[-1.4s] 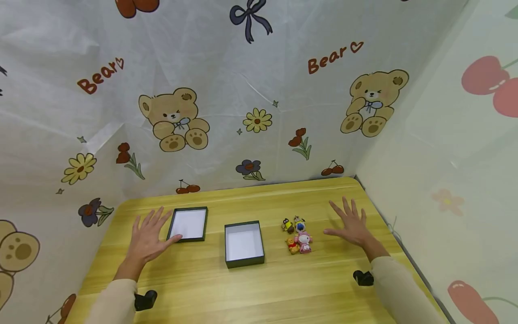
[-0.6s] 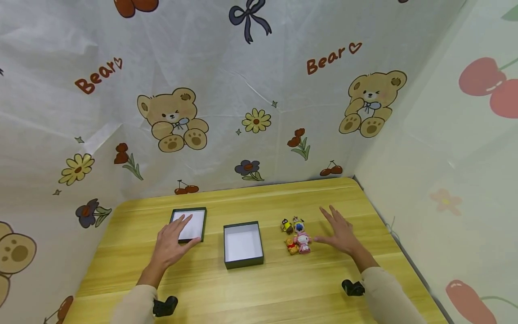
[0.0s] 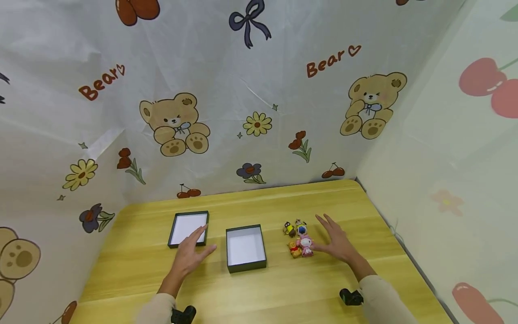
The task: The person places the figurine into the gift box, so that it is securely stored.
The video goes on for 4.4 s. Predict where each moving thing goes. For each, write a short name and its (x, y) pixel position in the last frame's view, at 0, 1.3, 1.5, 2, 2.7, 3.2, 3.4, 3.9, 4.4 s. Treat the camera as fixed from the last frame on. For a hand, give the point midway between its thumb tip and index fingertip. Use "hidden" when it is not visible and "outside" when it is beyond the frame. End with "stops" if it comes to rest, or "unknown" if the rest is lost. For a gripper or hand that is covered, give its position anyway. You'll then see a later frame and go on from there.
left hand: (213, 237) (226, 238) (228, 239) (232, 240) (231, 243) stops
right hand: (317, 232) (306, 240) stops

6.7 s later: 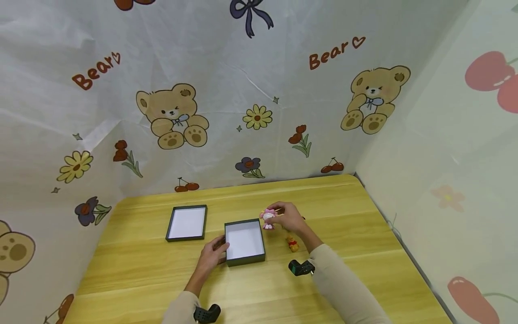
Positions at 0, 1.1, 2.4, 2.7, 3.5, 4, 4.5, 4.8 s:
pink and white figurine: (268, 218) (253, 223) (240, 235) (238, 234) (235, 241) (236, 245) stops
right hand: (269, 216) (254, 221) (239, 233) (238, 234) (236, 242) (237, 247) stops

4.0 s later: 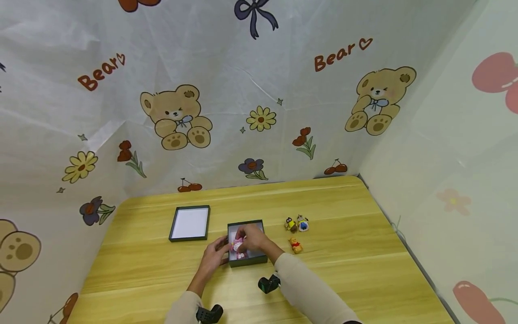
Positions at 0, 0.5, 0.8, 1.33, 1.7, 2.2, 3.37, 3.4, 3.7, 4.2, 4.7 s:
right hand: (240, 248) (239, 250) (240, 251) (239, 253) (237, 252) (244, 244) (294, 243) (295, 243) (295, 245) stops

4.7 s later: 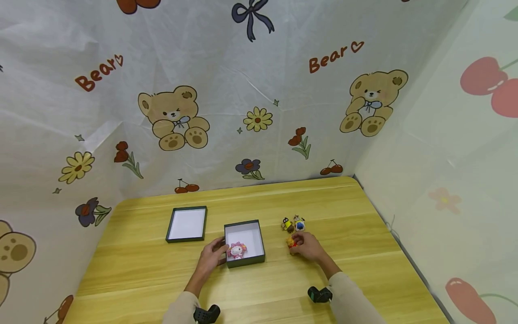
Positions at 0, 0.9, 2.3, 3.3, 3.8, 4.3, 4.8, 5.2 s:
Winnie the Pooh figurine: (292, 243) (293, 244) (287, 242) (279, 240) (275, 236) (269, 232) (262, 232) (259, 234)
right hand: (294, 247) (293, 243) (289, 241) (281, 238) (277, 235) (271, 232) (263, 231) (259, 233)

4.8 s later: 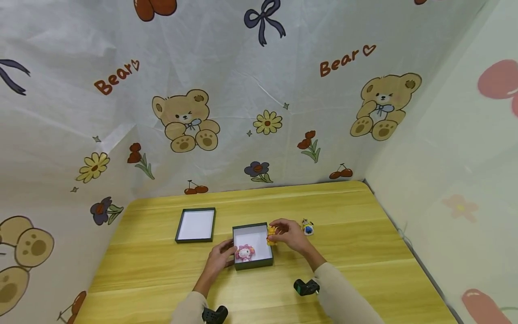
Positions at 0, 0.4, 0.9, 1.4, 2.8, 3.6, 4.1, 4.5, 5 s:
Winnie the Pooh figurine: (271, 235) (268, 237) (265, 239) (264, 241) (260, 248) (261, 252) stops
right hand: (272, 233) (268, 236) (265, 236) (264, 238) (260, 250) (260, 254) (261, 254) (260, 253) (261, 244)

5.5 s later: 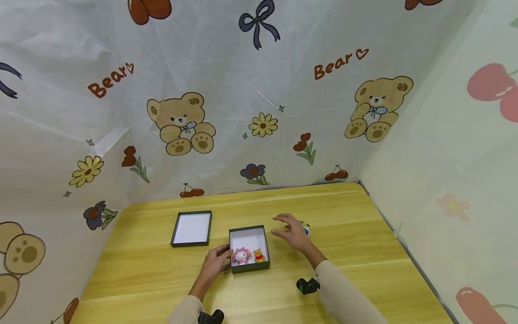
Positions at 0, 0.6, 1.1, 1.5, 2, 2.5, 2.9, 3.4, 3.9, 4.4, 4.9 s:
right hand: (276, 226) (298, 222) (306, 227) (304, 228) (303, 229) (304, 228) (305, 228) (308, 228) (308, 229) (306, 224) (301, 222)

